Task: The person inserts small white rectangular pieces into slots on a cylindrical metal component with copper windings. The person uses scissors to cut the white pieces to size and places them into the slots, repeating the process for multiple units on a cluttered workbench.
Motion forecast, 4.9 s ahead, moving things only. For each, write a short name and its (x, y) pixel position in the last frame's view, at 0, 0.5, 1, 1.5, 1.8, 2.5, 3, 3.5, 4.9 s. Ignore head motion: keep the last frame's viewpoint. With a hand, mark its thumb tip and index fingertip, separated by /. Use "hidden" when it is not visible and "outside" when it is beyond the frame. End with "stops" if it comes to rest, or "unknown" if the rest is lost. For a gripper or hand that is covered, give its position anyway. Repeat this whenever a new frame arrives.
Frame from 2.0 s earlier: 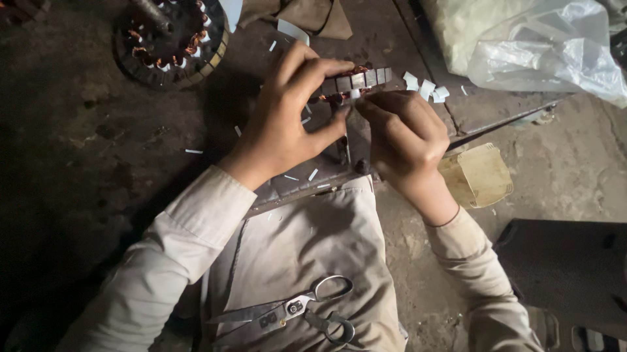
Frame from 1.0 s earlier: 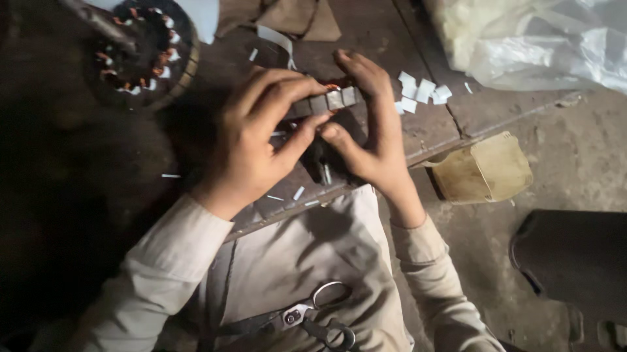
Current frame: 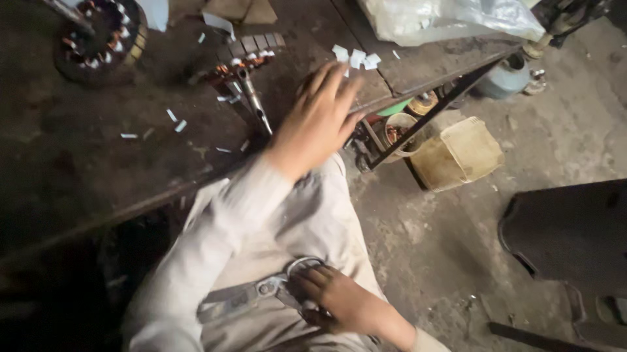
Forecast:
slotted metal stator with copper windings and shaft: (240, 52) (240, 52) (240, 52) (240, 52) (240, 52) (240, 52) (278, 71) (276, 72) (271, 77)
large metal scissors: (268, 286) (292, 275) (229, 234) (238, 240) (251, 258) (275, 293) stops
small white rectangular piece: (288, 131) (240, 175) (191, 221) (203, 223) (169, 233) (269, 201) (295, 82) (284, 77) (270, 82)
left hand: (359, 118)/(350, 80) (284, 174)/(295, 162) (189, 233)/(179, 221) (201, 232)/(194, 223) (158, 245)/(150, 233) (256, 200)/(256, 190) (262, 90)/(251, 59) (264, 77)/(251, 53) (272, 86)/(249, 47)
right hand: (313, 318)/(297, 285) (299, 308)/(309, 292) (234, 290)/(239, 249) (227, 265)/(251, 265) (250, 285)/(271, 265) (285, 207)/(276, 201) (304, 91)/(306, 80) (292, 82)/(297, 74) (285, 80)/(287, 43)

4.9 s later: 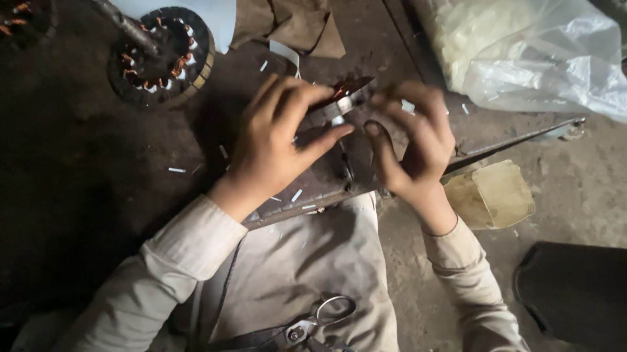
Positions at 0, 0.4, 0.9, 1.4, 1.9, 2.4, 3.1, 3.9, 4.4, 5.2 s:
slotted metal stator with copper windings and shaft: (332, 109) (329, 104) (331, 96) (325, 91) (305, 109) stops
large metal scissors: (296, 333) (296, 333) (296, 333) (296, 333) (296, 333) (294, 322) (269, 268) (251, 252) (253, 263) (286, 345)
small white rectangular piece: hidden hidden hidden hidden hidden hidden hidden (221, 249) (191, 236) (190, 271)
left hand: (343, 130)/(329, 88) (337, 117)/(327, 88) (340, 119)/(337, 82) (355, 124)/(366, 104) (419, 119)/(422, 107) (437, 131)/(450, 127) (191, 237)/(187, 230) (214, 249)/(209, 242) (187, 243)/(180, 231) (181, 276)/(177, 266)
right hand: (361, 127)/(377, 91) (331, 128)/(352, 78) (344, 134)/(383, 76) (384, 278)/(350, 262) outside/(326, 322) (329, 347)/(324, 306) (259, 319)/(262, 281) (255, 290)/(266, 284) (242, 299)/(271, 302) (319, 341)/(308, 312)

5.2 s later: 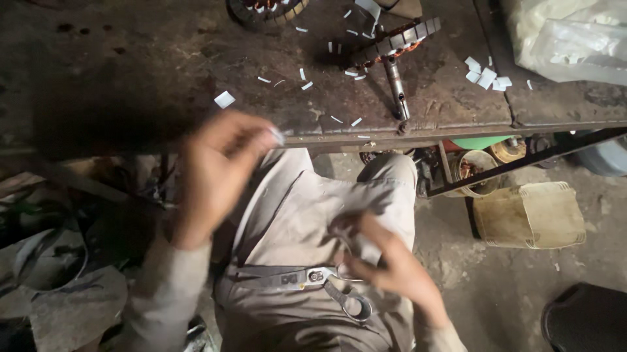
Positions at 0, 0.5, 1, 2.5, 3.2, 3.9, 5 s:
slotted metal stator with copper windings and shaft: (391, 45) (391, 45) (390, 45) (377, 45) (375, 38) (377, 41) (381, 52)
small white rectangular piece: (276, 137) (389, 126) (408, 62) (384, 51) (381, 51) hidden hidden
left hand: (269, 138)/(268, 130) (382, 123)/(387, 114) (376, 57)/(390, 20) (372, 57)/(381, 27) (353, 67)/(377, 22) (374, 58)/(376, 20) (225, 95)/(221, 85)
right hand: (349, 260)/(346, 231) (394, 136)/(403, 123) (413, 71)/(422, 63) (385, 72)/(388, 46) (367, 72)/(375, 51) (371, 65)/(396, 37) (388, 74)/(420, 37)

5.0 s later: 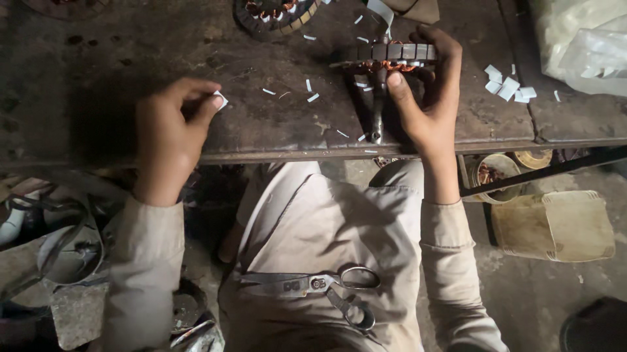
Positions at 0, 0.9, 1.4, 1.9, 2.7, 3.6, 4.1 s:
slotted metal stator with copper windings and shaft: (384, 55) (395, 44) (399, 40) (381, 52) (379, 54) (381, 60) (381, 61)
small white rectangular piece: (220, 100) (388, 59) (422, 71) (399, 66) (386, 66) (394, 81) (392, 74)
left hand: (221, 99)/(216, 89) (375, 63)/(378, 40) (381, 68)/(390, 17) (374, 77)/(378, 40) (370, 73)/(375, 38) (376, 82)/(372, 53) (375, 83)/(376, 51)
right hand: (391, 78)/(428, 38) (401, 80)/(421, 59) (426, 82)/(438, 76) (413, 82)/(422, 71) (390, 85)/(388, 66) (405, 88)/(413, 94) (400, 96)/(395, 78)

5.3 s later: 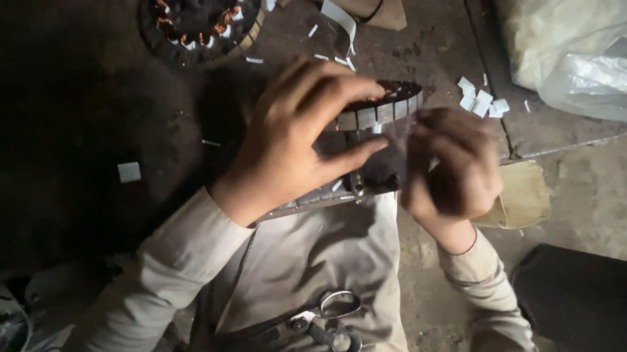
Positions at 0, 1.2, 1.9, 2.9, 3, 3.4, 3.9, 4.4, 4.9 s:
slotted metal stator with copper windings and shaft: (368, 109) (373, 133) (377, 119) (387, 86) (386, 89) (390, 97) (385, 81) (377, 96) (357, 91)
small white rectangular piece: (128, 172) (128, 172) (128, 172) (128, 172) (128, 172) (128, 172) (128, 172) (128, 172) (225, 158)
left hand: (376, 141)/(368, 94) (359, 177)/(366, 121) (385, 175)/(375, 106) (392, 149)/(407, 104) (396, 143)/(405, 90) (376, 120)/(366, 69) (378, 98)/(373, 60) (380, 117)/(381, 77) (204, 259)/(188, 220)
right hand: (402, 138)/(423, 118) (367, 187)/(397, 119) (381, 173)/(404, 111) (420, 136)/(419, 87) (419, 143)/(426, 79) (386, 117)/(423, 65) (392, 138)/(413, 107) (391, 146)/(403, 102) (379, 150)/(397, 106)

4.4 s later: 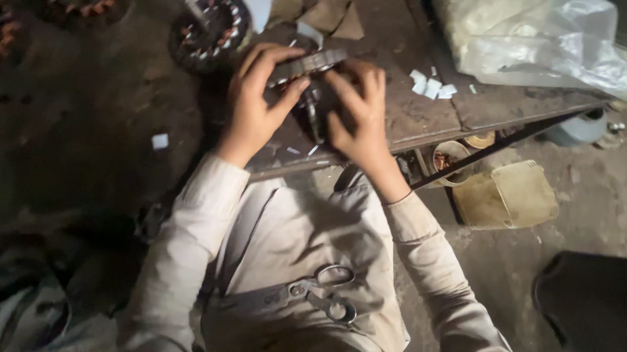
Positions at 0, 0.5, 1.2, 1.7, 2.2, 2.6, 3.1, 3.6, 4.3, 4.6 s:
small white rectangular piece: (160, 142) (217, 126) (300, 102) (325, 80) (316, 98) (314, 95) hidden hidden hidden hidden
left hand: (307, 78)/(297, 46) (191, 203)/(178, 167) (297, 104)/(301, 85) (308, 81)/(308, 47) (303, 87)/(298, 61) (301, 87)/(301, 57) (302, 88)/(301, 60) (316, 93)/(304, 53) (313, 80)/(302, 49) (312, 83)/(298, 41)
right hand: (335, 114)/(329, 73) (326, 118)/(326, 76) (311, 125)/(312, 113) (342, 92)/(345, 79) (322, 96)/(327, 90) (315, 85)/(319, 79) (320, 97)/(323, 88) (328, 95)/(331, 73) (307, 89)/(324, 53) (327, 66)/(334, 44)

